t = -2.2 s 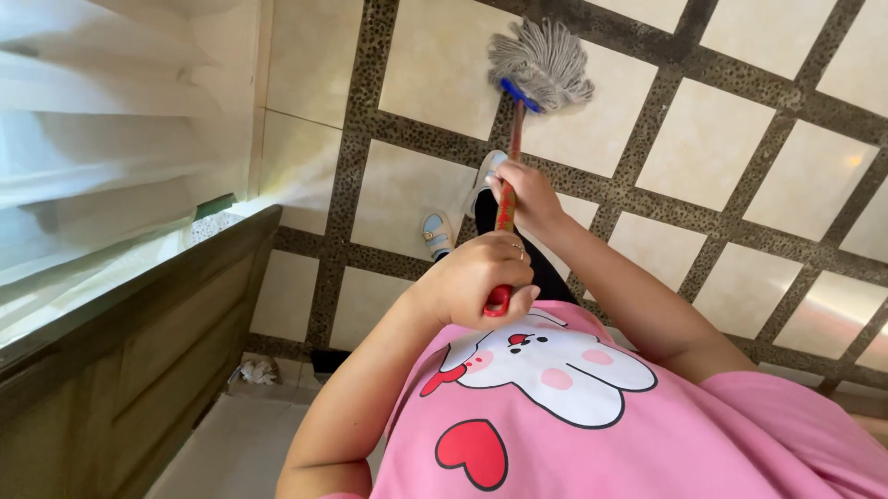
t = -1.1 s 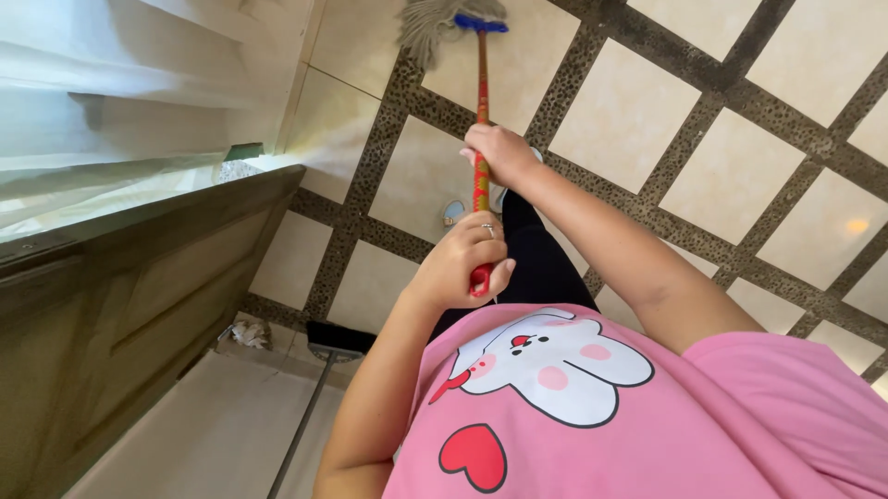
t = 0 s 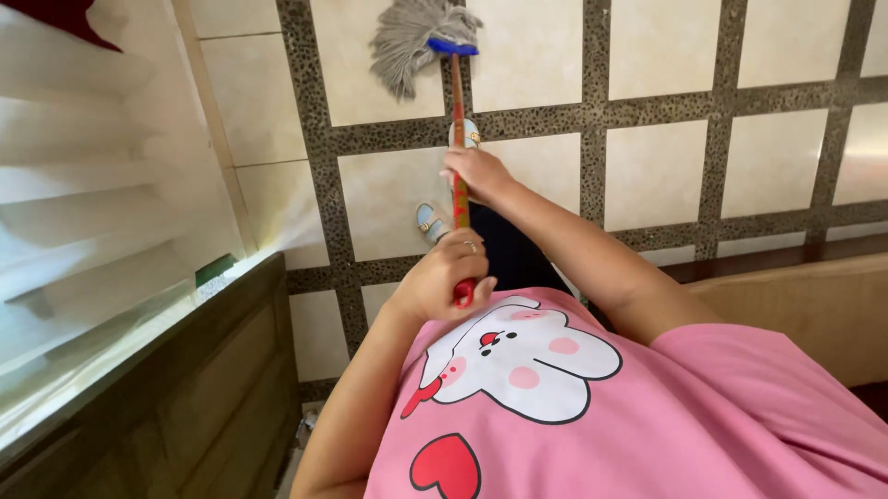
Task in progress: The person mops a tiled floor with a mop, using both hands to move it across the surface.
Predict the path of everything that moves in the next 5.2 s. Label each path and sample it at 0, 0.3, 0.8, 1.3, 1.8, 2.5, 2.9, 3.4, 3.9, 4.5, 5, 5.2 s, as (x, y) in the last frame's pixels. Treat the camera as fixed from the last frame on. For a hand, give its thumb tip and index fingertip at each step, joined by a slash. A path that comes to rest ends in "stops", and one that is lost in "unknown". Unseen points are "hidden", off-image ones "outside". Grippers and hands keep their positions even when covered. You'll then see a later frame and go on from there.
string mop with red patterned handle: (459, 125) (471, 136) (519, 142) (692, 153) (689, 176) (781, 286) (770, 264) (772, 285) (764, 184) (784, 270) (810, 281) (851, 279)
left hand: (490, 282)/(473, 281) (491, 284)/(479, 288) (542, 322)/(521, 312) (664, 266)/(660, 264) (714, 328)/(720, 320) (749, 367)/(749, 360) (757, 387)/(761, 380) (715, 356)/(724, 350) (725, 313)/(729, 301) (724, 335)/(736, 322) (795, 370)/(814, 346) (876, 366)/outside
right hand: (440, 178)/(450, 175) (440, 180)/(451, 181) (462, 207)/(470, 203) (612, 176)/(615, 181) (584, 200)/(588, 202) (692, 270)/(694, 275) (673, 252)/(675, 258) (686, 265)/(689, 274) (665, 181)/(672, 188) (679, 266)/(698, 265) (706, 258)/(719, 263) (749, 245)/(747, 250)

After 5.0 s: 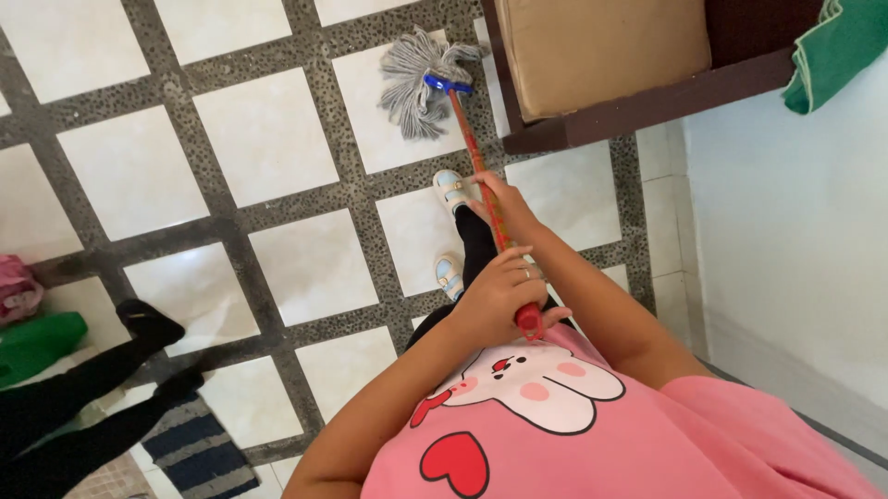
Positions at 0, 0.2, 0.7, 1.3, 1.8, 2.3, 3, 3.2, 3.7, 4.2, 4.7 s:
string mop with red patterned handle: (475, 152) (466, 104) outside outside (396, 8) outside (342, 96) (282, 114) (357, 110) (392, 132) (348, 191)
left hand: (564, 319)/(534, 308) (552, 253)/(521, 254) (521, 119)/(489, 111) (464, 125)/(419, 106) (421, 128)/(408, 123) (471, 103)/(446, 9) (433, 131)/(422, 140) (375, 134)/(367, 149) (448, 164)/(437, 170) (474, 199)/(462, 199) (421, 215)/(407, 222)
right hand: (469, 202)/(473, 184) (448, 153)/(455, 149) (432, 46)/(434, 36) (362, 90)/(373, 88) (392, 103)/(403, 100) (508, 14)/(513, 38) (422, 133)/(438, 158) (366, 135)/(382, 153) (407, 203)/(432, 221) (454, 227)/(466, 256) (406, 267)/(433, 286)

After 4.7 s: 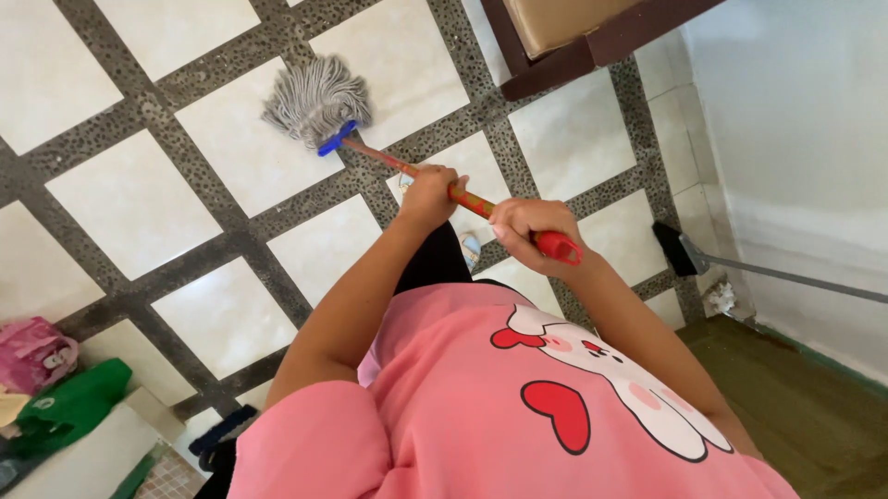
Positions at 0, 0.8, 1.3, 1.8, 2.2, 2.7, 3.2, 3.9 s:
string mop with red patterned handle: (400, 166) (464, 199) (456, 235) (509, 218) (408, 287) (505, 253) (481, 278) (460, 334)
left hand: (465, 179)/(451, 190) (519, 221)/(512, 220) (517, 240)/(503, 245) (568, 237)/(558, 239) (474, 272)/(464, 277) (561, 271)/(551, 272) (542, 296)/(538, 291) (532, 353)/(519, 349)
right hand: (499, 226)/(532, 239) (574, 287)/(594, 308) (565, 325)/(592, 340) (645, 370)/(641, 358) (560, 341)/(561, 346) (614, 402)/(618, 407) (596, 420)/(593, 421) outside

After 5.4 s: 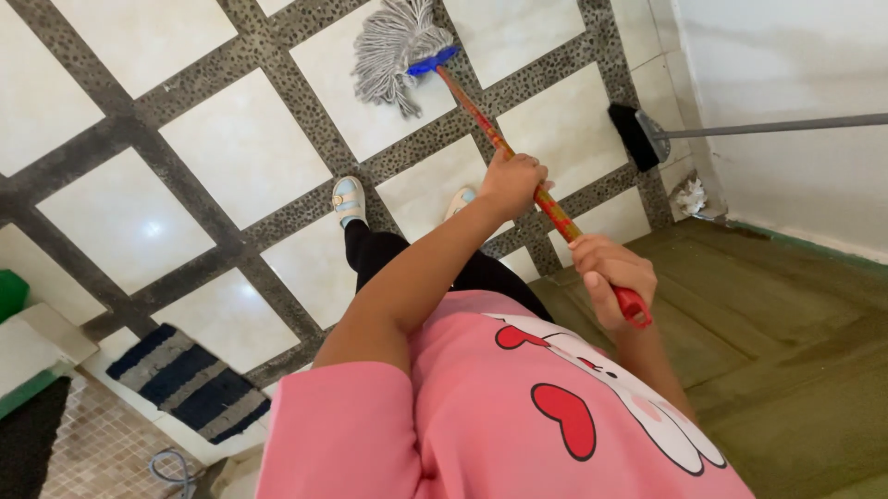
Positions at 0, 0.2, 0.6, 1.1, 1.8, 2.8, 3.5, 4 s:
string mop with red patterned handle: (491, 133) (446, 158) (391, 216) (497, 152) (374, 246) (396, 274) (548, 187) (582, 171)
left hand: (549, 186)/(536, 187) (522, 189)/(507, 192) (466, 211)/(454, 219) (571, 185)/(560, 187) (456, 235)/(447, 240) (482, 265)/(477, 259) (626, 195)/(613, 200) (658, 169)/(642, 176)
right hand: (587, 270)/(588, 279) (593, 257)/(593, 268) (535, 252)/(540, 264) (598, 292)/(602, 299) (513, 307)/(522, 316) (549, 329)/(553, 340) (710, 305)/(715, 313) (797, 243)/(787, 252)

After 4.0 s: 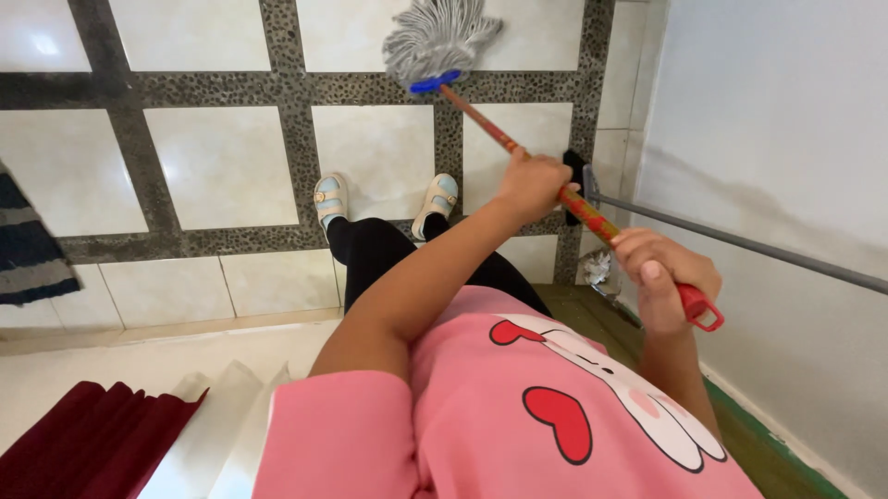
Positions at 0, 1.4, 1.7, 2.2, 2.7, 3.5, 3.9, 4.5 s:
string mop with red patterned handle: (499, 137) (384, 246) (410, 221) (510, 110) (446, 223) (515, 183) (537, 256) (615, 113)
left hand: (573, 189)/(557, 189) (484, 247)/(471, 248) (513, 207)/(496, 214) (628, 93)/(606, 107) (515, 154)/(513, 174) (602, 121)/(590, 140) (605, 197)/(594, 213) (689, 91)/(669, 109)
right hand: (650, 264)/(640, 280) (541, 331)/(559, 346) (576, 303)/(591, 310) (766, 145)/(767, 159) (622, 186)/(639, 184) (707, 266)/(735, 263) (746, 264)/(759, 265) outside

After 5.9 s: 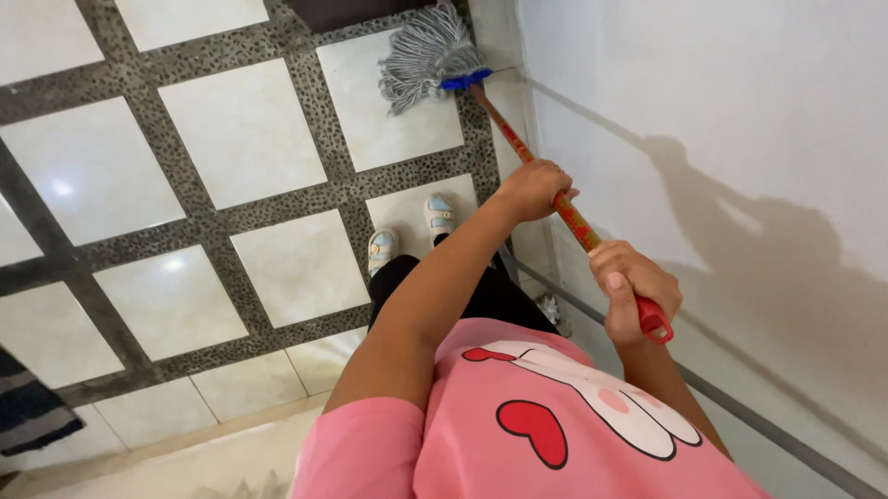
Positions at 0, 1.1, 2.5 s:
string mop with red patterned handle: (518, 146) (522, 186) (533, 312)
left hand: (574, 193)/(557, 197) (537, 244)/(523, 240) (542, 353)/(530, 338)
right hand: (615, 270)/(614, 291) (529, 343)/(527, 357) (591, 490)/(577, 494)

